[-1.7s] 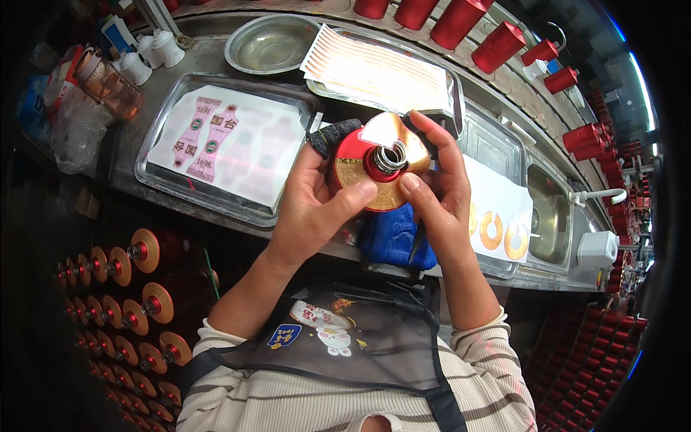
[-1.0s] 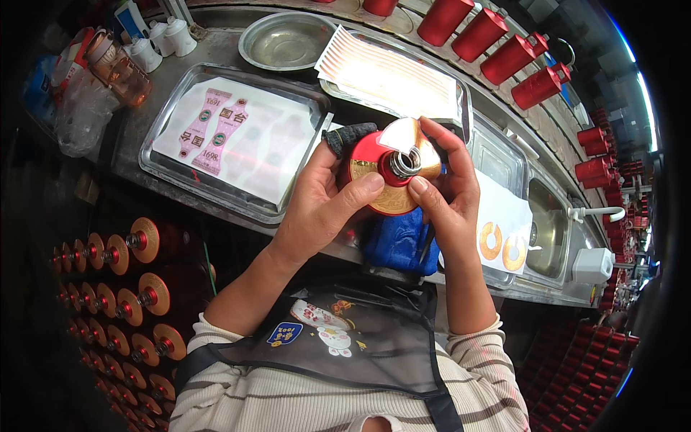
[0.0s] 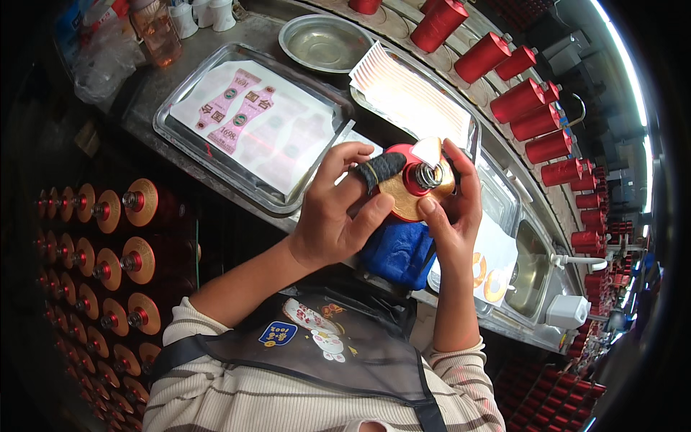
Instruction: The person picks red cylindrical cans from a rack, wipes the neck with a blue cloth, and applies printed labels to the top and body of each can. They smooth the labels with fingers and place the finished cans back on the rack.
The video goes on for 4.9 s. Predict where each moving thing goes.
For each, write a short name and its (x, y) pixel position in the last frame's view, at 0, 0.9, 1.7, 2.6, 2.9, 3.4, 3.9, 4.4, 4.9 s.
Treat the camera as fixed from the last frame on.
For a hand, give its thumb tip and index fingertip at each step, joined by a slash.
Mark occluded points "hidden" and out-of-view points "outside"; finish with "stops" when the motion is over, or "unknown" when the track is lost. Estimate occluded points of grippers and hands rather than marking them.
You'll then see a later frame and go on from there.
red cylindrical bottle: (397, 186) (425, 197) (429, 195) (416, 193) (423, 191) (424, 194) (421, 184) stops
gold ring label: (410, 192) (428, 185) (429, 199) (417, 197) (422, 195) (423, 196) (420, 187) stops
dark blue squeegee card: hidden hidden (457, 256) hidden hidden (460, 242) (458, 237) (452, 247) (459, 242)
left hand: (390, 199)/(384, 166) (430, 237)/(431, 216) (438, 208)/(434, 156) (420, 205)/(423, 152) (430, 219)/(420, 150) (415, 222)/(426, 141) (428, 198)/(425, 143) stops
right hand: (420, 198)/(446, 144) (448, 186)/(449, 147) (451, 197)/(461, 151) (435, 204)/(455, 150) (438, 204)/(453, 149) (459, 185)/(465, 154) (446, 180)/(436, 158) (436, 198)/(431, 164) (449, 191)/(436, 163)

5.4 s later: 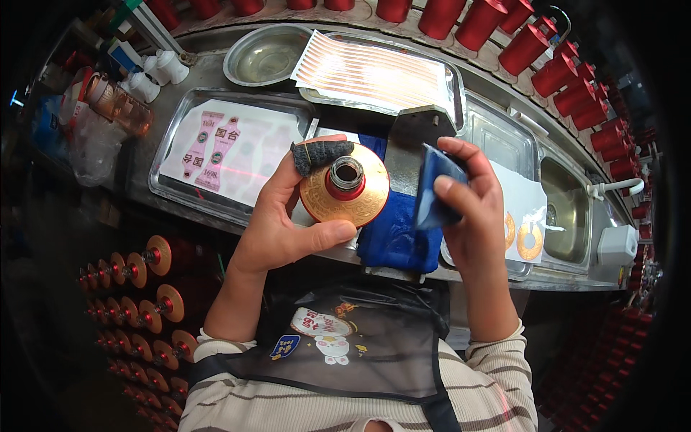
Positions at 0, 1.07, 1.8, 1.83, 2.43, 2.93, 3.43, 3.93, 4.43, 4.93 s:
red cylindrical bottle: (343, 189) (321, 204) (369, 213) (382, 218) (358, 256) (350, 236) (335, 234) (357, 183) (353, 169) (337, 174)
gold ring label: (344, 194) (336, 201) (373, 200) (389, 207) (357, 236) (351, 224) (344, 211) (366, 171) (363, 161) (349, 171)
dark blue squeegee card: (439, 188) (406, 201) (419, 251) (442, 263) hidden hidden (398, 261) (373, 242) (417, 182) (383, 106)
left hand: (353, 226)/(342, 143) (347, 237)/(326, 152) (390, 256)/(330, 173) (408, 269)/(347, 174) (392, 300)/(322, 205) (413, 271)/(362, 213) (366, 260)/(271, 171) (376, 208)/(322, 157) (378, 198)/(335, 132) (342, 224)/(338, 122)
right hand: (442, 172)/(438, 145) (408, 206)/(395, 184) (407, 257)/(401, 253) (431, 266)/(429, 263) (385, 311)/(384, 304) (372, 324)/(376, 318) (396, 256)/(392, 253) (368, 236)/(344, 236) (405, 178)/(416, 155) (366, 101)/(369, 85)

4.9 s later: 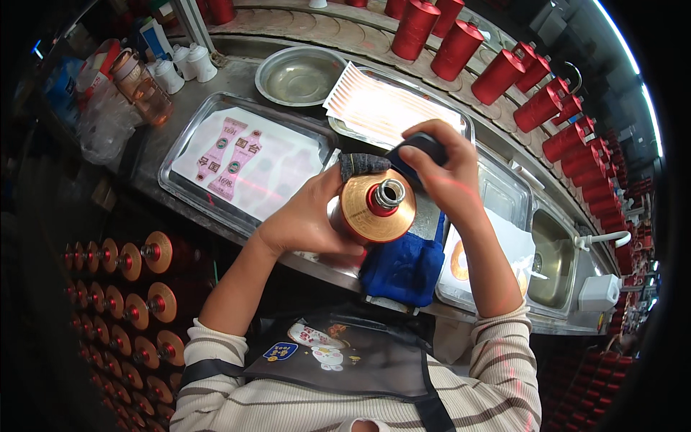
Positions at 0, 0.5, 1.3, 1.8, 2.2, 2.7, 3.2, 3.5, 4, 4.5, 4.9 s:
red cylindrical bottle: (367, 211) (364, 218) (368, 234) (373, 236) (381, 207) (430, 250) (426, 243) (427, 246) (427, 242) (428, 238) (430, 244)
gold ring label: (378, 210) (375, 217) (379, 229) (381, 221) (386, 175) hidden hidden hidden hidden hidden hidden
dark blue squeegee card: (416, 158) (423, 184) (428, 195) (385, 291) (454, 277) (455, 272) (448, 275) (456, 274) (456, 265) (457, 267) (449, 287)
pink printed label: (235, 165) (235, 165) (235, 165) (235, 165) (235, 165) (235, 165) (235, 165) (235, 165) (245, 167) (269, 150) (312, 156)
left hand: (365, 255)/(374, 164) (374, 255)/(357, 179) (375, 264)/(366, 201) (388, 262)/(349, 205) (401, 234)/(363, 167) (460, 237)/(425, 196) (457, 230)/(420, 181) (362, 173)/(344, 151) (275, 148)/(270, 120) (292, 129)/(285, 121) (315, 144)/(316, 132)
right hand: (402, 151)/(406, 137) (411, 175)/(418, 161) (420, 197)/(425, 180) (379, 301)/(361, 299) (459, 264)/(457, 255) (434, 288)/(456, 244) (434, 277)/(451, 238) (456, 273)/(462, 244) (449, 259)/(455, 235) (450, 265)/(459, 236) (425, 301)/(459, 254)

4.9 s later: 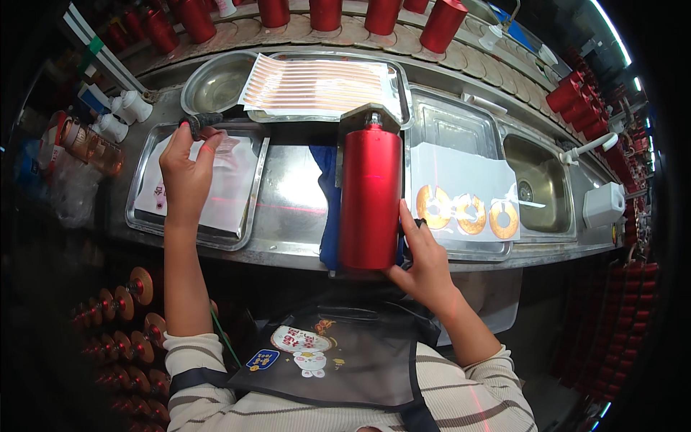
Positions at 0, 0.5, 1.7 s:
dark blue squeegee card: (408, 240) (408, 242) (407, 193)
pink printed label: (214, 151) (362, 238) (373, 193)
left hand: (214, 139)/(211, 127) (359, 215)/(356, 161) (372, 241)/(369, 182)
right hand: (389, 263)/(405, 200) (391, 264)/(404, 203) (373, 233)/(379, 178)

